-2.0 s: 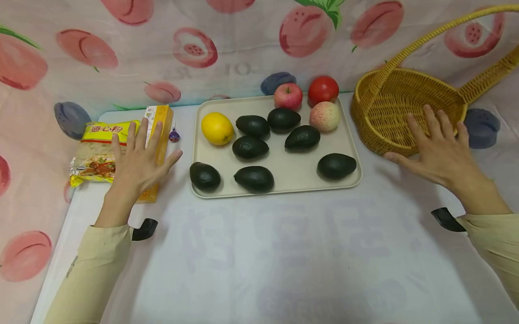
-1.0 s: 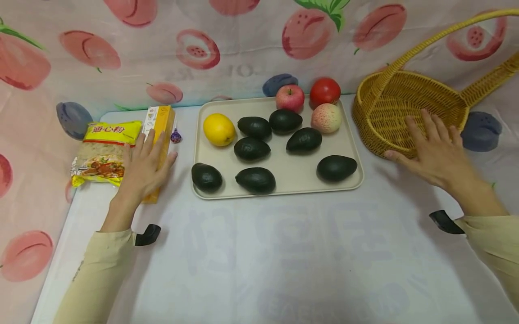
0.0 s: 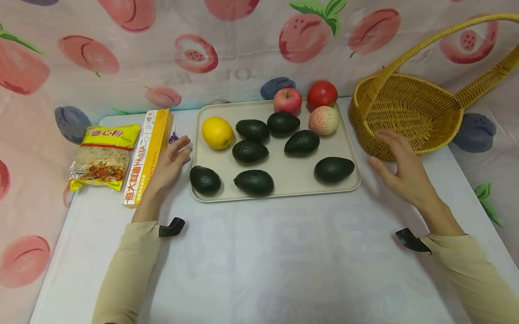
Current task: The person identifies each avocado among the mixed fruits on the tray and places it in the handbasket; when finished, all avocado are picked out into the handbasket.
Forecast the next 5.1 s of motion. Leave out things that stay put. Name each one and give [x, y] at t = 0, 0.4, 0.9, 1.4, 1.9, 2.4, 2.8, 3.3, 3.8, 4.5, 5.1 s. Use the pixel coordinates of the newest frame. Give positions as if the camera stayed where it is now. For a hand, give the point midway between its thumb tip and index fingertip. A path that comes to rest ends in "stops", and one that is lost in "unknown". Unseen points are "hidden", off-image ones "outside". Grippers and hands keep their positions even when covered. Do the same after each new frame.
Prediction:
dark green avocado: [334, 170] [334, 170] [334, 170] [334, 173] [335, 173] [341, 168] [357, 157] [391, 137] [412, 125] [402, 127] [393, 132]
right hand: [372, 149] [357, 158] [343, 168] [335, 173] [335, 174] [344, 171] [360, 161] [393, 141] [414, 125] [404, 127] [396, 128]

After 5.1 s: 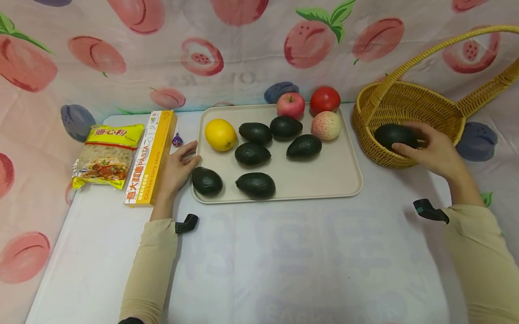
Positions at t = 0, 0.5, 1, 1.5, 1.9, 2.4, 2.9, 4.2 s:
right hand: [398, 135] [389, 140] [389, 140] [394, 133] [396, 132] [383, 138] [367, 146] [302, 164]

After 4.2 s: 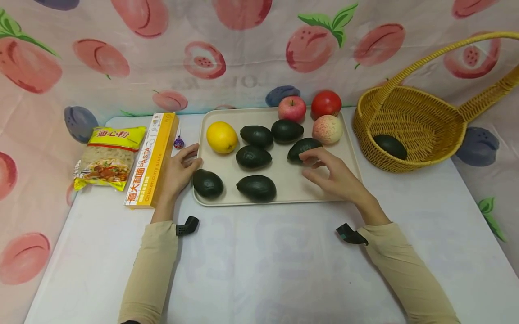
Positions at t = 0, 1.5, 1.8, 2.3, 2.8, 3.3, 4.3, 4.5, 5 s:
dark green avocado: [257, 188] [260, 186] [264, 180] [277, 167] [290, 156] [305, 149] [347, 132] [355, 130] [376, 132]
right hand: [303, 167] [261, 188] [266, 180] [278, 168] [292, 157] [307, 150] [350, 134] [357, 133] [380, 134]

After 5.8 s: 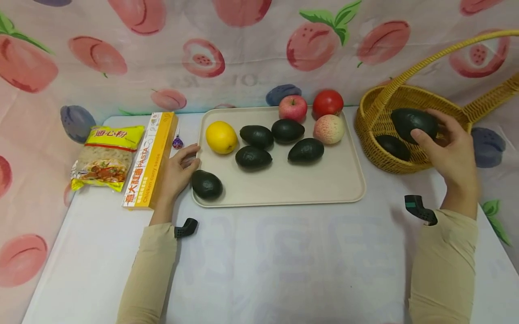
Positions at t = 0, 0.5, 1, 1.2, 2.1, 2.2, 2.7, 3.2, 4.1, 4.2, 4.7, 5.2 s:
dark green avocado: [415, 125] [417, 127] [408, 125] [405, 123] [390, 122] [389, 121] [383, 125] stops
right hand: [420, 124] [421, 125] [413, 120] [409, 118] [392, 115] [390, 115] [384, 121] [387, 118] [392, 121] [391, 121] [384, 123] [365, 131]

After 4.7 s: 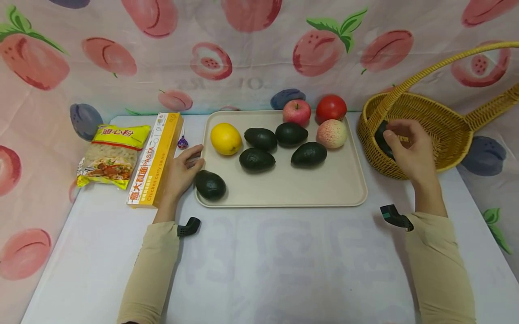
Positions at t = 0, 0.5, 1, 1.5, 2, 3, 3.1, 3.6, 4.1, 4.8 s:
dark green avocado: [309, 155] [309, 155] [309, 155] [309, 155] [309, 155] [306, 158] [307, 157] [316, 149] [326, 145] [349, 139]
right hand: [387, 129] [368, 135] [346, 141] [328, 149] [314, 154] [305, 158] [306, 158] [316, 152] [327, 146] [351, 140]

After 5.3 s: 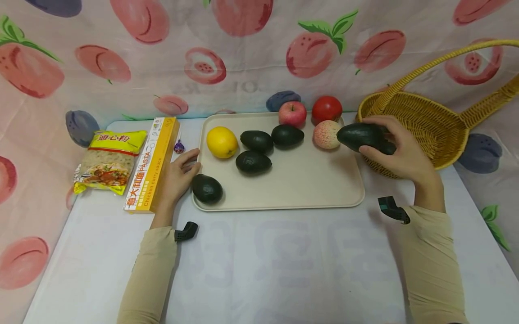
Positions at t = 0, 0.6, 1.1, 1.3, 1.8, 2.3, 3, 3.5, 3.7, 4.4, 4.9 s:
dark green avocado: [360, 138] [378, 136] [396, 135] [401, 134] [415, 133] [419, 139] [411, 142] [409, 146] stops
right hand: [364, 138] [382, 136] [401, 134] [405, 133] [417, 128] [424, 134] [415, 136] [413, 138] [416, 136] [416, 125] [398, 124]

